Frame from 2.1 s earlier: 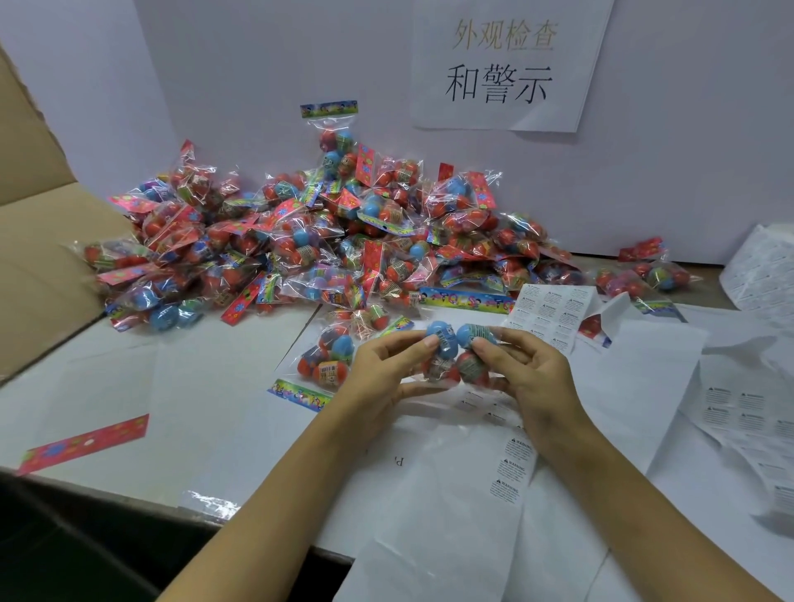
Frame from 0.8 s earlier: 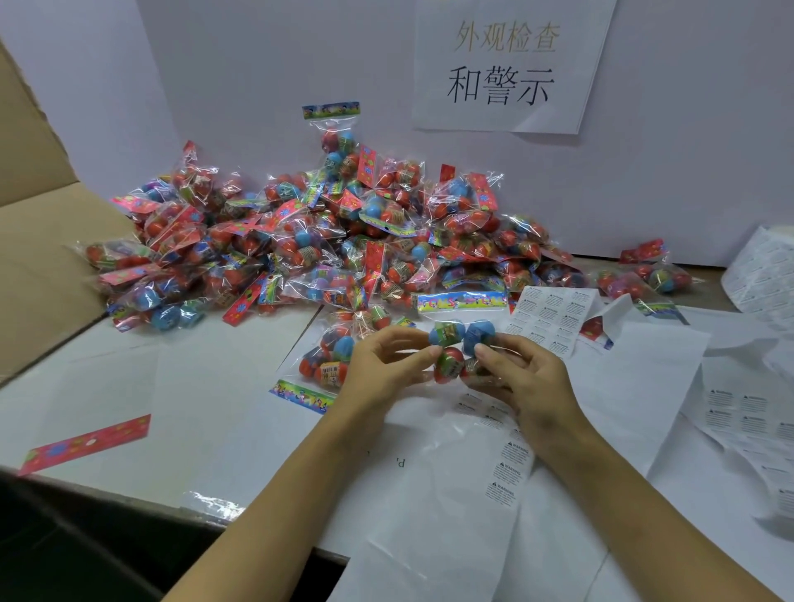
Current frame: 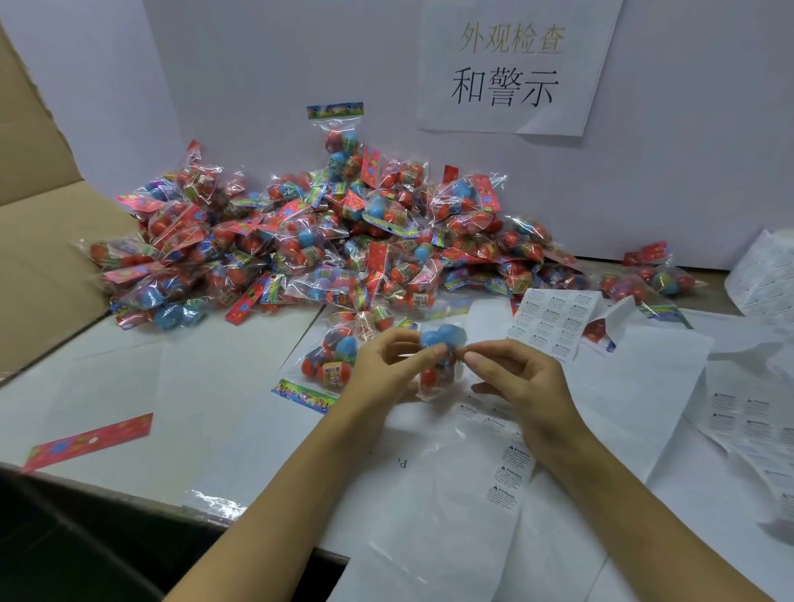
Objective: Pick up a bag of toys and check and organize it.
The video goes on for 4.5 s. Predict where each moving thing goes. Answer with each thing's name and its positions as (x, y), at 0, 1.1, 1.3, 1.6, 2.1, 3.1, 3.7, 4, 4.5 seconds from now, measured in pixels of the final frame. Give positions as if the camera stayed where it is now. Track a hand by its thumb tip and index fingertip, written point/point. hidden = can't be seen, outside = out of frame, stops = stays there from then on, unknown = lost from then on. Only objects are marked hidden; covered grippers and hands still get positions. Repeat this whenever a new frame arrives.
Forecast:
clear bag of two blue and two red toy eggs: (440, 354) (473, 362) (466, 345) (467, 339) (467, 338) (484, 333) (484, 328) (486, 332) (485, 364)
left hand: (449, 347)/(438, 343) (468, 392)/(460, 376) (460, 382)/(455, 363) (458, 372)/(454, 358) (455, 368)/(453, 361) (444, 364)/(474, 360) (437, 375)/(468, 365) (436, 378)/(474, 365) (445, 344)/(468, 352)
right hand: (471, 358)/(467, 347) (496, 332)/(481, 337) (479, 340)/(464, 343) (464, 348)/(460, 359) (456, 365)/(459, 370) (484, 371)/(501, 393) (515, 370)/(495, 390) (543, 312)/(495, 335) (489, 339)/(479, 354)

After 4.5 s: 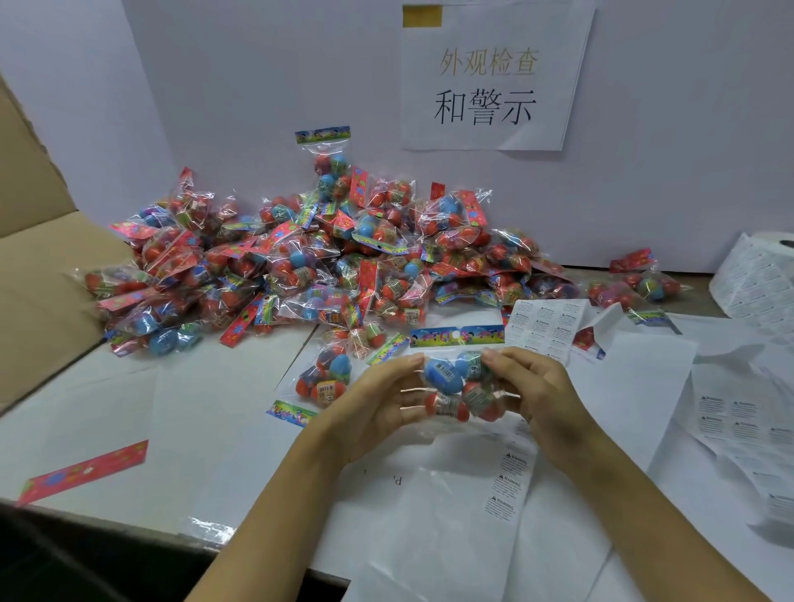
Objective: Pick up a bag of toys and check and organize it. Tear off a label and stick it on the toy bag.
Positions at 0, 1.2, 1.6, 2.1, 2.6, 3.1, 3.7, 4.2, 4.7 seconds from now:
clear bag of two blue and two red toy eggs: (460, 382) (412, 364) (400, 348) stops
long white backing strip of labels: (476, 452) (476, 452) (478, 453) (446, 380) (466, 361) (446, 371) (444, 371) (438, 377) (437, 379)
small white warning label: (499, 509) (499, 509) (499, 509) (490, 461) (482, 417) (475, 378) (472, 377) (467, 376) (465, 386)
left hand: (434, 359)/(458, 366) (410, 369)/(401, 342) (475, 451)/(444, 419) (436, 378)/(422, 352) (450, 422)/(463, 388) (447, 387)/(443, 352) (448, 392)/(444, 350) (452, 394)/(454, 351) (452, 405)/(455, 369)
right hand: (477, 352)/(469, 367) (497, 339)/(494, 346) (498, 346)/(492, 359) (459, 382)/(462, 358) (481, 358)/(485, 347) (456, 388)/(467, 382) (464, 389)/(466, 374) (455, 395)/(464, 385) (455, 397)/(464, 401)

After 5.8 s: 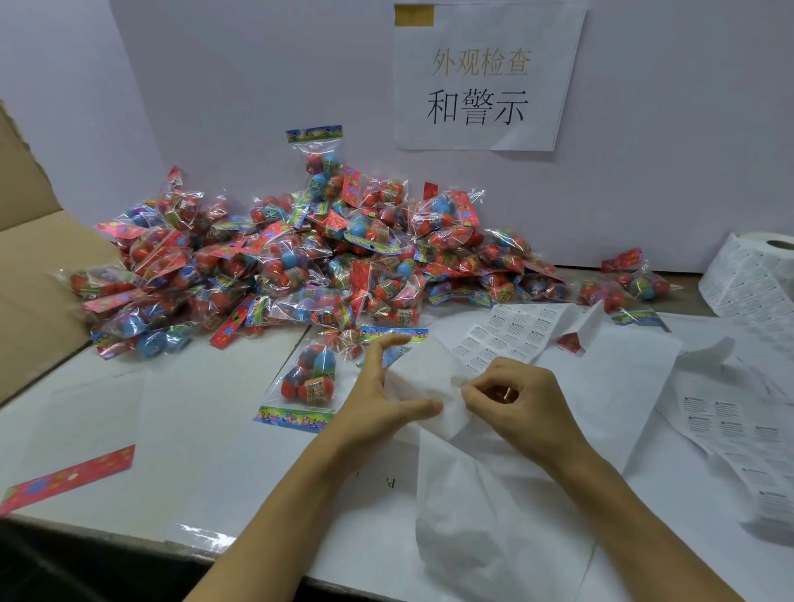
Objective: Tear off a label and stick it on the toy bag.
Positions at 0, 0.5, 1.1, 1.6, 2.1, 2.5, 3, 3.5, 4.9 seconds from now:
clear bag of two blue and two red toy eggs: (393, 349) (393, 349) (393, 349) (393, 349) (393, 366) (417, 367) (443, 392) (448, 396) (422, 365)
long white backing strip of labels: (434, 382) (451, 392) (474, 424) (492, 461) stops
small white warning label: (462, 386) (495, 370) (481, 368) (447, 398) (453, 378) hidden hidden hidden (447, 390)
left hand: (439, 408)/(419, 344) (447, 408)/(442, 368) (450, 382)/(458, 390) (444, 372)/(457, 396) (431, 381)/(425, 365) (430, 392)/(428, 356) (427, 374)/(427, 374) (443, 378)/(433, 377) (435, 367)/(433, 350)
right hand: (463, 393)/(466, 404) (502, 365)/(500, 377) (492, 364)/(487, 373) (448, 392)/(452, 393) (457, 380)/(467, 392) (456, 372)/(513, 311) (453, 385)/(504, 314) (457, 376)/(492, 321) (454, 387)/(461, 392)

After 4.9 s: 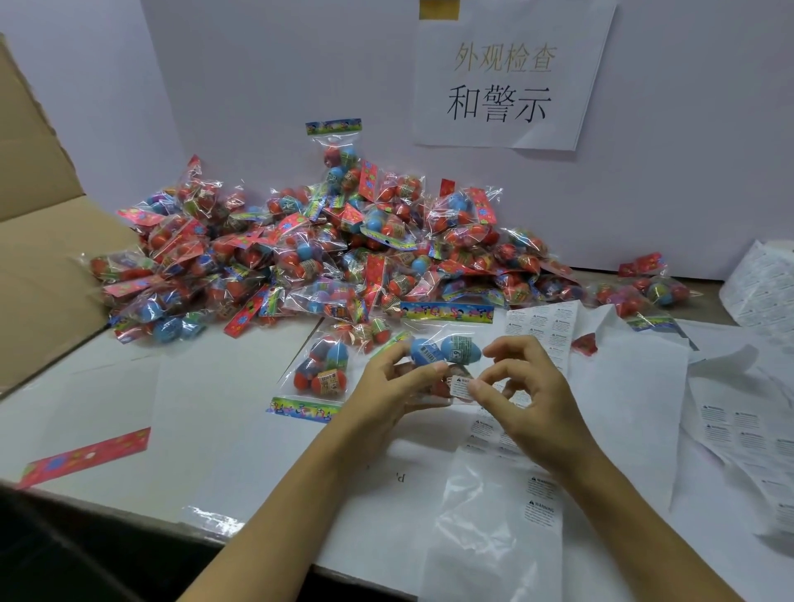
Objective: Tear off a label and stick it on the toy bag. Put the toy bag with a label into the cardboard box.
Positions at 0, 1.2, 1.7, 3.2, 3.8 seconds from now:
clear bag of two blue and two red toy eggs: (442, 360) (439, 361) (438, 360) (437, 361) (433, 380)
small white warning label: (460, 387) (459, 383) (460, 385) (457, 383) (454, 403)
left hand: (449, 364)/(446, 347) (456, 388)/(444, 348) (455, 379)/(438, 347) (458, 390)/(448, 349) (442, 350)/(452, 357)
right hand: (468, 385)/(475, 390) (465, 378)/(471, 379) (483, 369)/(491, 370) (476, 373)/(470, 380) (494, 369)/(469, 366)

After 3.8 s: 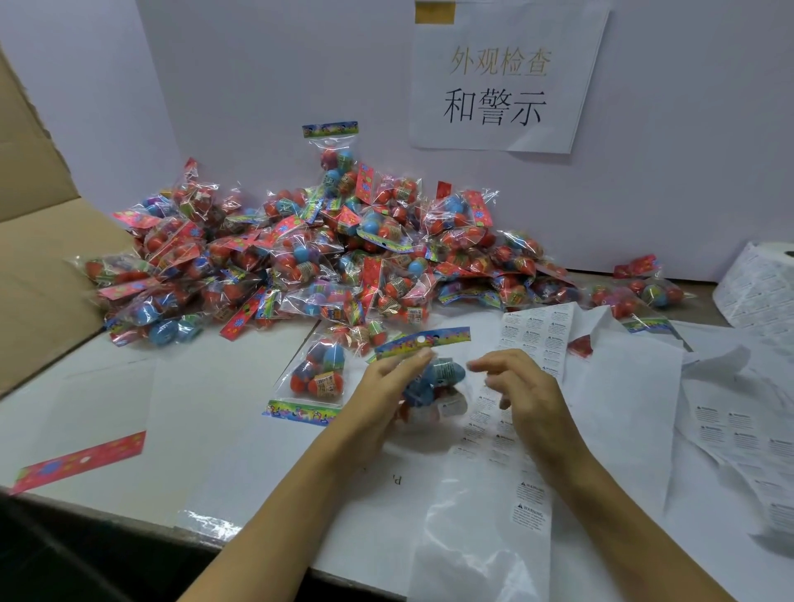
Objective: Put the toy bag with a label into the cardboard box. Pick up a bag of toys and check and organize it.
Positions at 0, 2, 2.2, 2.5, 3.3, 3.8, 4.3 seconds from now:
clear bag of red, purple and blue-green toy eggs: (315, 372) hidden (421, 352) (442, 370) (436, 385) (450, 403) (454, 408)

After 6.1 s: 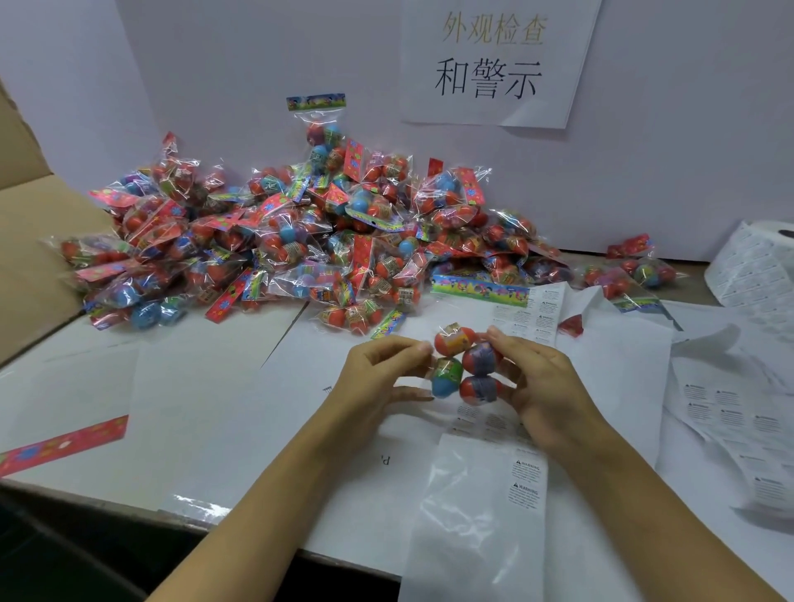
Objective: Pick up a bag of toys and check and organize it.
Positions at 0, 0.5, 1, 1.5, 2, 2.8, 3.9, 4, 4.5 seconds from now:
clear bag of red, purple and blue-green toy eggs: (465, 356) (470, 355) (471, 356) (440, 388) (452, 373) (448, 335) (406, 357) (419, 364) (434, 383)
left hand: (427, 338)/(439, 352) (428, 347)/(435, 359) (425, 338)/(430, 359) (434, 356)/(438, 366) (444, 345)/(443, 355) (423, 340)/(406, 334) (429, 337)/(419, 335) (435, 342)/(427, 340) (437, 343)/(447, 360)
right hand: (487, 331)/(468, 336) (488, 329)/(473, 334) (489, 330)/(477, 341) (450, 360)/(438, 370) (468, 343)/(454, 355) (468, 347)/(467, 339) (441, 370)/(439, 362) (458, 351)/(457, 346) (452, 354)/(446, 363)

